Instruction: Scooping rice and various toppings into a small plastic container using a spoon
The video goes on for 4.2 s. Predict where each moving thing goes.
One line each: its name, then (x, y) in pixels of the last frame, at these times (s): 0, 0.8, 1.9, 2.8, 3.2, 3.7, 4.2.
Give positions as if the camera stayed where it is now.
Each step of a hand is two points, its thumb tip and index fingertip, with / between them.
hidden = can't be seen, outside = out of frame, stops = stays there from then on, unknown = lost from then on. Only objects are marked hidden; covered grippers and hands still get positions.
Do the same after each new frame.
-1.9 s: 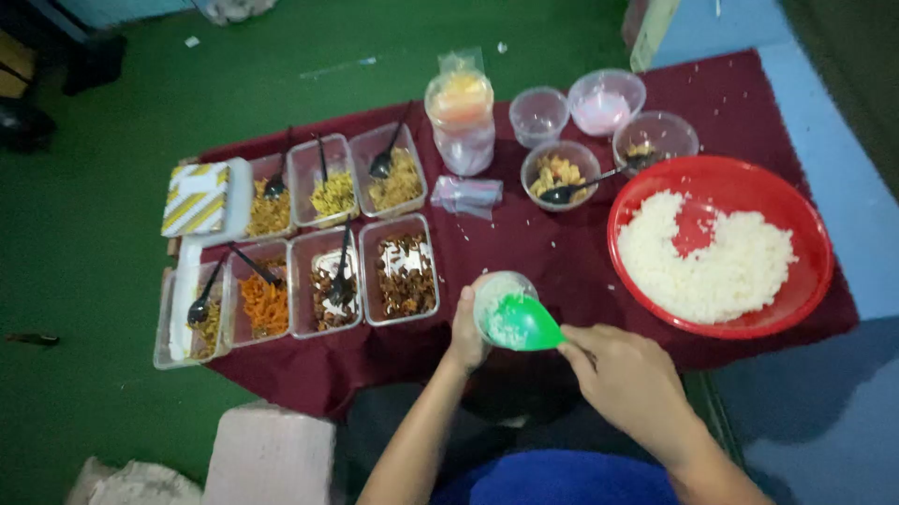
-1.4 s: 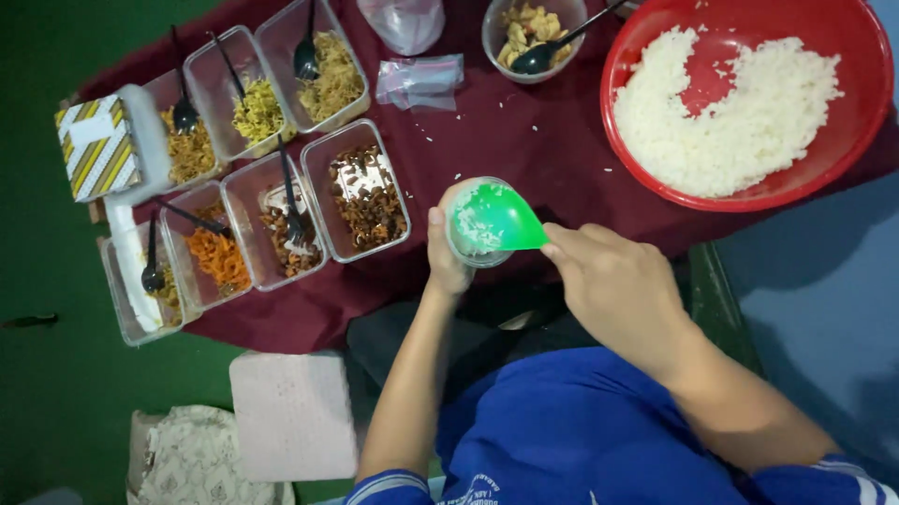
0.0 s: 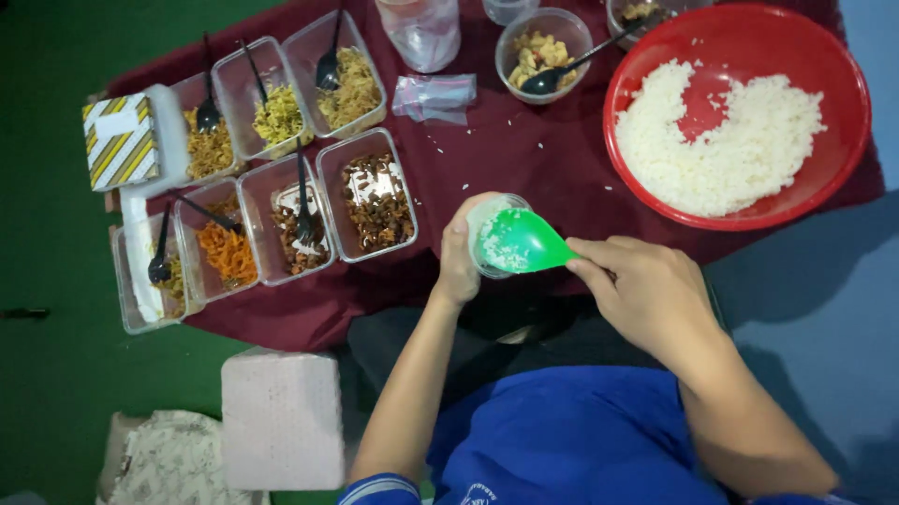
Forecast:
green plastic rice scoop: (537, 244) (518, 244) (515, 240) (512, 244) (517, 245) (509, 243) (504, 238)
left hand: (459, 223)/(506, 200) (453, 211)/(490, 194) stops
right hand: (578, 258)/(563, 243) (556, 264)/(548, 241) (554, 259)/(546, 236) (549, 263)/(545, 242) (557, 266)/(552, 242) (545, 266)/(541, 239) (541, 260)/(540, 237)

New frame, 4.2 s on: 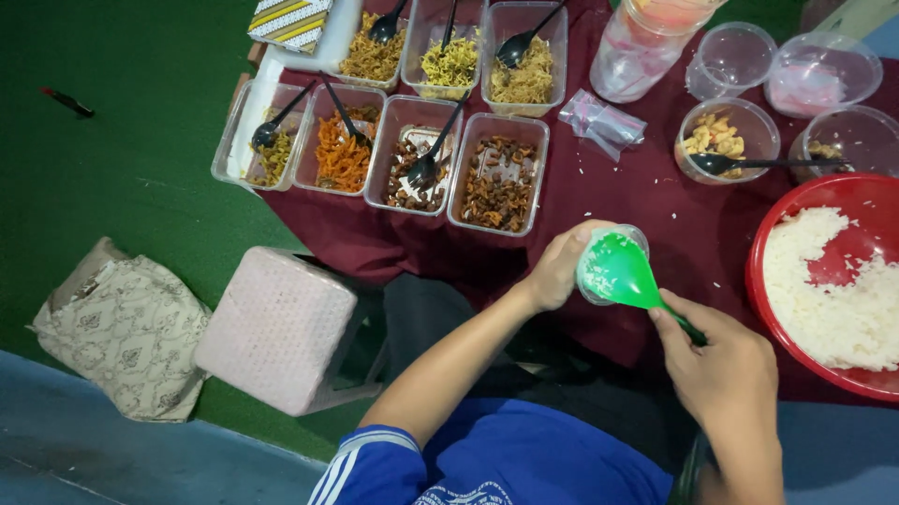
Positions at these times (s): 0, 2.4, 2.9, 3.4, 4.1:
green plastic rice scoop: (631, 278) (677, 235) (681, 242) (682, 243) (695, 243)
small clear plastic cup of rice: (612, 264) (672, 271) (675, 275) (677, 279) (667, 279)
right hand: (660, 315)/(666, 294) (633, 289)/(694, 279) (637, 291)/(698, 284) (643, 292)/(699, 286) (635, 305)/(706, 288)

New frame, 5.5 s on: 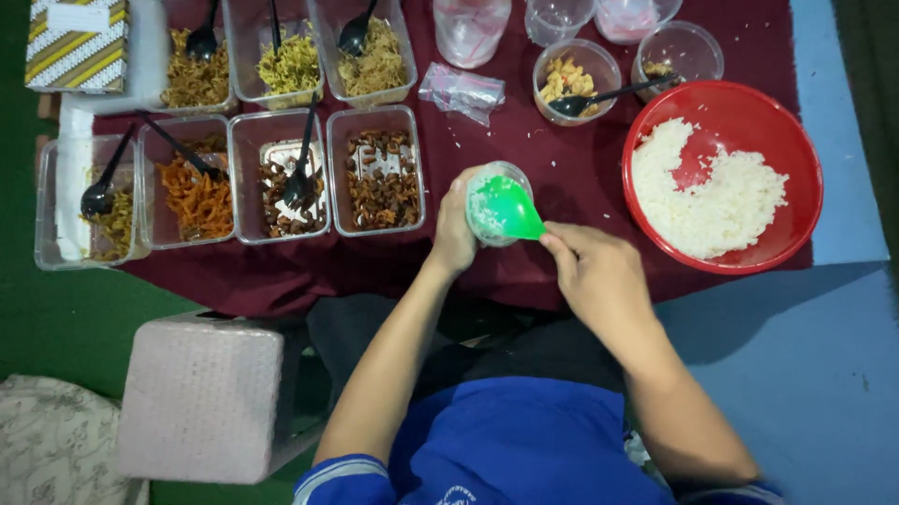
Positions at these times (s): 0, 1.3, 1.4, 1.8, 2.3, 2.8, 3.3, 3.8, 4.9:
green plastic rice scoop: (520, 216) (537, 228) (538, 224) (534, 227) (536, 226) (529, 227) stops
right hand: (548, 235)/(538, 228) (571, 248)/(568, 235) (571, 248)/(570, 235) (568, 245)/(563, 237) (566, 242)/(561, 240) (561, 245)/(553, 241) stops

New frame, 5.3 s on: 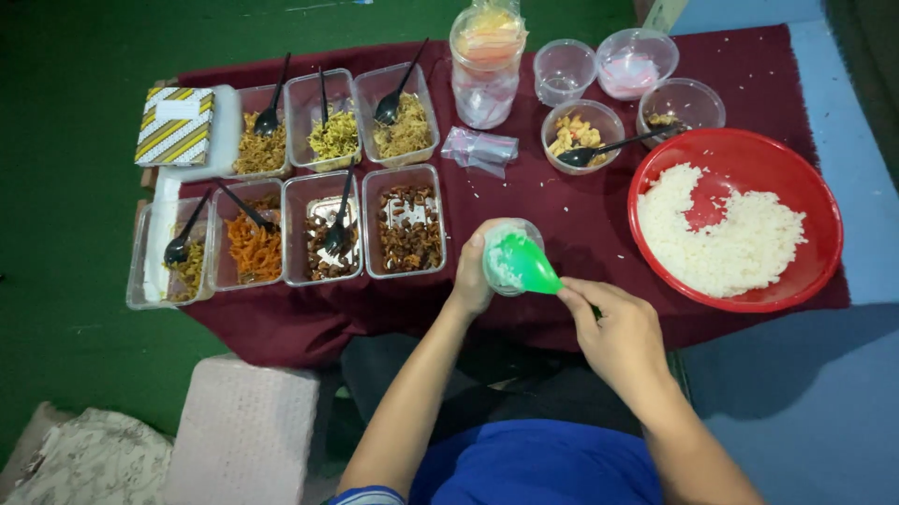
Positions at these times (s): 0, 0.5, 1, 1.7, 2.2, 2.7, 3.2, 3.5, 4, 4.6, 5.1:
green plastic rice scoop: (535, 269) (532, 276) (529, 271) (537, 268) (538, 273) (548, 273) (541, 270) (535, 276) (758, 195) (771, 205) (735, 215)
right hand: (566, 288)/(558, 283) (563, 292)/(553, 285) (558, 290)/(550, 280) (570, 293)/(562, 282) (573, 295)/(564, 284) (579, 296)/(572, 281) (571, 292)/(566, 280) (567, 299)/(563, 288) (793, 229)/(792, 207) (790, 241)/(787, 236) (773, 239)/(761, 258)

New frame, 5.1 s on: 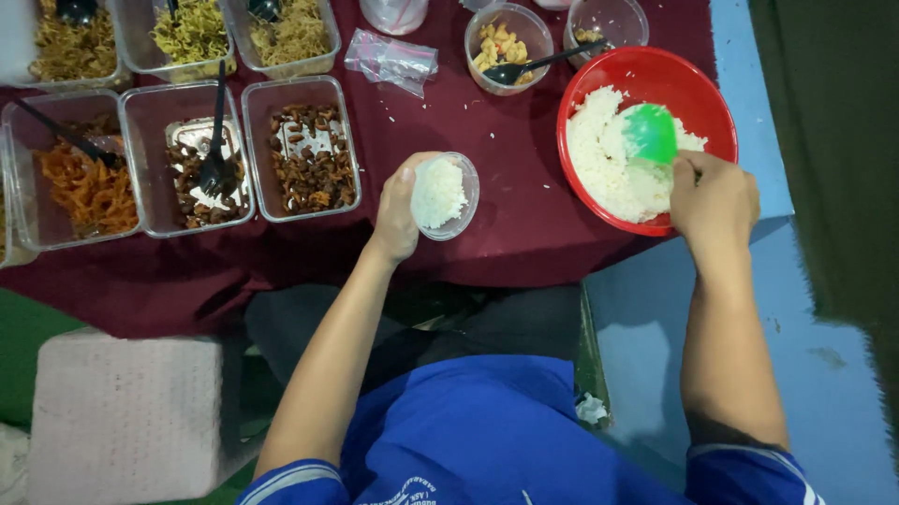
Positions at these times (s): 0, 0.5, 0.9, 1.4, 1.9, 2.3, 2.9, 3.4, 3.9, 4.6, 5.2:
green plastic rice scoop: (656, 142) (643, 152) (649, 148) (490, 169) (465, 189) (458, 201) (482, 183) (461, 173) (470, 165) (475, 183) (472, 187)
small clear plastic cup of rice: (444, 195) (447, 196) (446, 195) (441, 188) (433, 179) (437, 182) (440, 188) (444, 183) stops
left hand: (408, 169)/(449, 160) (413, 168)/(452, 162) (411, 167)/(451, 160) (393, 160)/(438, 148) (383, 155)/(429, 138) (389, 153)/(437, 141) (399, 160)/(443, 151) (401, 154)/(439, 148) (400, 149)/(440, 144) stops
right hand: (688, 166)/(675, 186) (674, 172)/(661, 189) (683, 171)/(666, 178) (533, 206)/(515, 179) (502, 232)/(490, 210) (499, 242)/(486, 222) (517, 227)/(504, 205) (507, 213)/(491, 204) (517, 207)/(500, 200) stops

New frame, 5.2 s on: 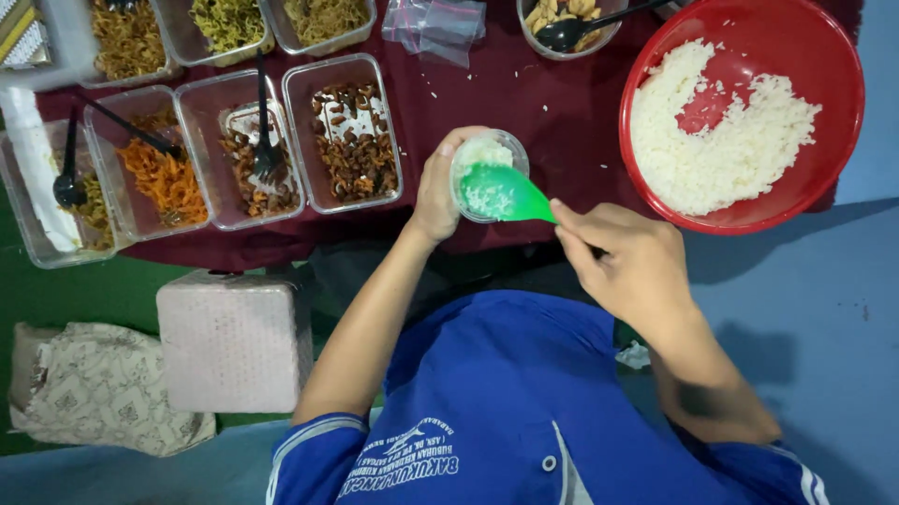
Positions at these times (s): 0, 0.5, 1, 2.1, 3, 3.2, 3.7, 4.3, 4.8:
green plastic rice scoop: (515, 199) (520, 186) (522, 193) (525, 181) (525, 187) (530, 186) (531, 185) (522, 191) (523, 195)
right hand: (567, 223)/(552, 214) (566, 214)/(548, 197) (565, 213)/(549, 198) (557, 209)/(553, 180) (558, 215)/(559, 188) (561, 216)/(558, 193) (562, 217)/(551, 199) stops

